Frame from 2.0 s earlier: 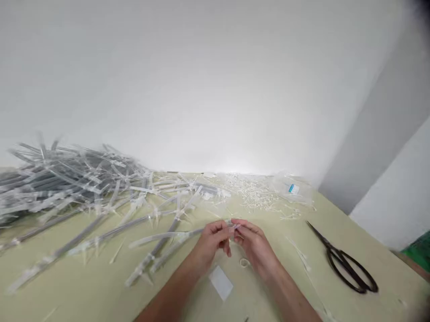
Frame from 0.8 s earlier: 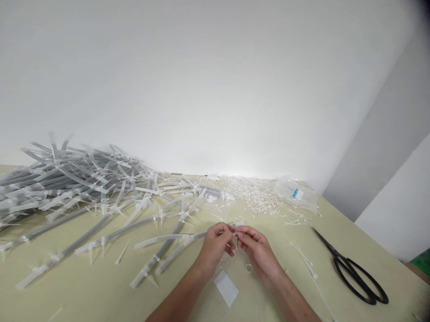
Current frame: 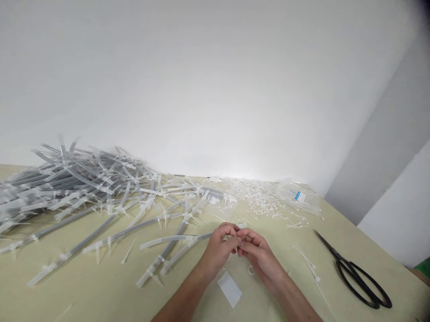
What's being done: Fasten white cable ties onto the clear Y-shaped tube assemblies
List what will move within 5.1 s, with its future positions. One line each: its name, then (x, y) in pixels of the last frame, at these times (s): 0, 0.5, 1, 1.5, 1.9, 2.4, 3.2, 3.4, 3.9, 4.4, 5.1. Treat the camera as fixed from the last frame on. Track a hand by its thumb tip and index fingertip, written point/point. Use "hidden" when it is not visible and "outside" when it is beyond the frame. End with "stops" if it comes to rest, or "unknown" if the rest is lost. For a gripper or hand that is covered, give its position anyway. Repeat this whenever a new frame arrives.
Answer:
clear Y-shaped tube assembly: (202, 236) (200, 238) (201, 238) (199, 237) (202, 234) (204, 235) (199, 239) (198, 239) (199, 238) (204, 229) (210, 219)
white cable tie: (239, 238) (239, 240) (242, 239) (255, 233) (263, 225) (256, 229) (245, 234) (244, 234) (248, 234) (261, 231) (245, 249)
left hand: (241, 242)/(238, 246) (244, 243)/(247, 244) (243, 239)/(243, 236) (233, 230)/(233, 222) (226, 230)/(236, 226) (229, 229)/(237, 225) (235, 234)/(243, 222) (233, 234)/(242, 223) (235, 233)/(239, 225) (233, 232)/(246, 224) (223, 231)/(235, 234)
right hand: (240, 242)/(239, 237) (243, 239)/(242, 232) (242, 239)/(241, 238) (253, 229)/(254, 233) (263, 225)/(263, 229) (253, 227)/(255, 236) (244, 232)/(244, 240) (242, 232)/(243, 242) (246, 232)/(247, 239) (262, 232)/(262, 235) (249, 246)/(248, 252)

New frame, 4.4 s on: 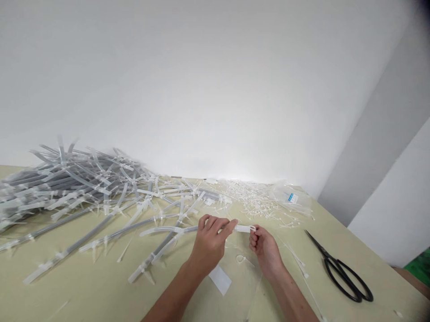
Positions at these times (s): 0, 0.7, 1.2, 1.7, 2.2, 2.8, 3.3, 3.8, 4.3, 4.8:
clear Y-shaped tube assembly: (198, 228) (204, 219) (207, 218) (207, 218) (207, 220) (210, 220) (225, 210) (231, 203) (233, 206) (227, 198)
white cable tie: (253, 230) (237, 248) (238, 245) (235, 237) (233, 238) (236, 240) (237, 239) (235, 237) (237, 236) (235, 233)
left hand: (226, 230)/(238, 223) (216, 230)/(228, 233) (218, 238)/(229, 238) (234, 240)/(234, 235) (233, 235)/(229, 237) (235, 238)/(233, 236) (239, 242)/(238, 232) (237, 239)/(238, 227) (237, 236)/(241, 226) (233, 230)/(233, 219)
right hand: (254, 231)/(254, 234) (241, 244)/(240, 251) (243, 238)/(242, 246) (239, 236)/(238, 242) (236, 235)/(236, 243) (239, 233)/(240, 230) (241, 233)/(244, 227) (241, 233)/(242, 227) (241, 233)/(243, 226) (243, 230)/(249, 224)

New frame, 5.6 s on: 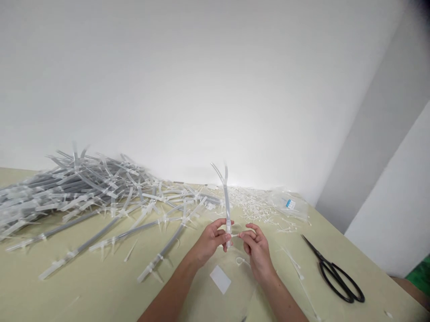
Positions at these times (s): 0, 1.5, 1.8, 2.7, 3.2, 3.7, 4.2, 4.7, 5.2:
white cable tie: (234, 236) (232, 240) (233, 240) (231, 237) (226, 235) (228, 238) (225, 235) (224, 230) (228, 236)
white cable tie: (293, 262) (293, 262) (293, 262) (293, 262) (295, 264) (297, 265) (260, 241) (231, 246) (235, 238)
left hand: (233, 235)/(234, 224) (235, 244)/(239, 223) (236, 243)/(241, 224) (232, 241)/(238, 223) (228, 237)/(232, 222) (229, 241)/(235, 226) (224, 237)/(231, 224) (225, 234)/(228, 223) (230, 238)/(234, 228)
right hand: (242, 232)/(248, 227) (236, 238)/(235, 224) (235, 239)/(234, 224) (243, 230)/(237, 227) (275, 229)/(274, 230) (305, 262)/(307, 269) (270, 253)/(263, 250) (246, 246)/(240, 249) (239, 239)/(242, 235)

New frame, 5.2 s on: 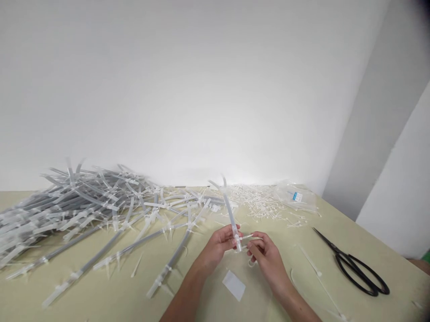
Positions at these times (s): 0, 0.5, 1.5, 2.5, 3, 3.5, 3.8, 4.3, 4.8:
clear Y-shaped tube assembly: (230, 212) (226, 216) (222, 219) (221, 219) (224, 217) (232, 220) (237, 219) (230, 211) (227, 212)
white cable tie: (237, 239) (238, 240) (241, 239) (241, 237) (241, 238) (247, 245) (249, 249) (235, 239) (229, 232)
white cable tie: (245, 240) (246, 239) (238, 253) (248, 239) (253, 237) (264, 236) (266, 234) (257, 237) (262, 236)
left hand: (240, 241)/(242, 229) (242, 245)/(241, 235) (245, 241)/(241, 234) (243, 238)/(238, 230) (247, 246)/(244, 237) (252, 253)/(246, 226) (253, 265)/(253, 233) (238, 247)/(242, 223) (234, 234)/(235, 219)
right hand: (249, 241)/(251, 235) (249, 241)/(252, 233) (236, 257)/(252, 227) (249, 242)/(254, 231) (257, 238)/(265, 225) (262, 236)/(268, 226) (264, 234)/(268, 225) (254, 240)/(258, 227) (258, 235)/(262, 229)

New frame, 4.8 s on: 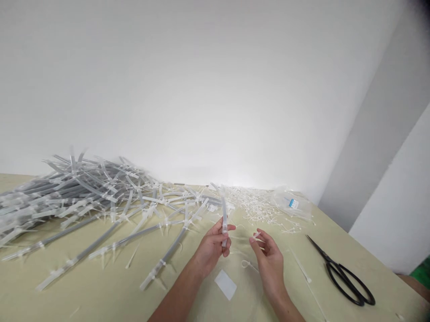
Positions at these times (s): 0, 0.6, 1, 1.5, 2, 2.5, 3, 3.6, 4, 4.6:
clear Y-shaped tube assembly: (224, 213) (241, 218) (242, 217) (245, 218) (238, 214) (240, 210) (238, 207) (241, 210) (235, 214) (238, 216)
white cable tie: (225, 233) (230, 242) (238, 243) (241, 246) (236, 242) (236, 240) stops
white cable tie: (257, 239) (253, 240) (251, 241) (250, 241) (246, 241) (245, 239) (243, 237) (244, 239) (242, 238) (240, 239)
left hand: (229, 235)/(232, 220) (232, 233)/(240, 231) (241, 240)/(246, 230) (246, 246)/(251, 233) (241, 241)/(242, 228) (241, 242)/(241, 228) (241, 239)/(236, 221) (241, 242)/(235, 223) (242, 243)/(239, 235) (240, 242)/(242, 238)
right hand: (253, 238)/(257, 232) (248, 243)/(255, 230) (253, 242)/(258, 229) (250, 245)/(256, 231) (255, 240)/(256, 233) (255, 238)/(259, 232) (251, 239)/(254, 234) (253, 239)/(253, 233) (251, 239)/(252, 234) (248, 241)/(247, 232)

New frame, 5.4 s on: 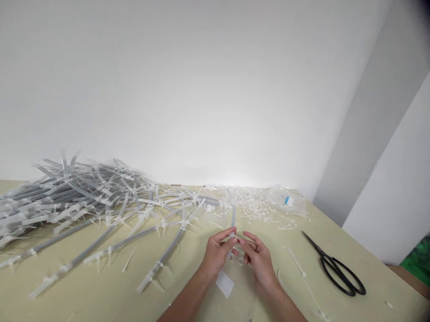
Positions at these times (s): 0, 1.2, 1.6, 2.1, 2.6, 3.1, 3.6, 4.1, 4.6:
clear Y-shaped tube assembly: (234, 219) (235, 221) (237, 223) (234, 226) (233, 227) (234, 228) (233, 230) (236, 228) (239, 228)
white cable tie: (232, 238) hidden hidden (233, 243) (233, 244) (233, 245) (233, 248) (234, 249) (228, 249)
left hand: (238, 238)/(236, 228) (237, 242)/(236, 228) (239, 242)/(242, 234) (237, 241)/(232, 231) (237, 241)/(232, 234) (238, 240)/(230, 247) (236, 243)/(227, 240) (238, 240)/(240, 243) (231, 236)/(236, 239)
right hand: (242, 239)/(243, 234) (242, 240)/(244, 234) (242, 242)/(245, 236) (240, 243)/(243, 236) (238, 243)/(241, 237) (239, 245)/(240, 238) (237, 247)/(240, 238) (242, 241)/(244, 236) (238, 245)/(241, 236)

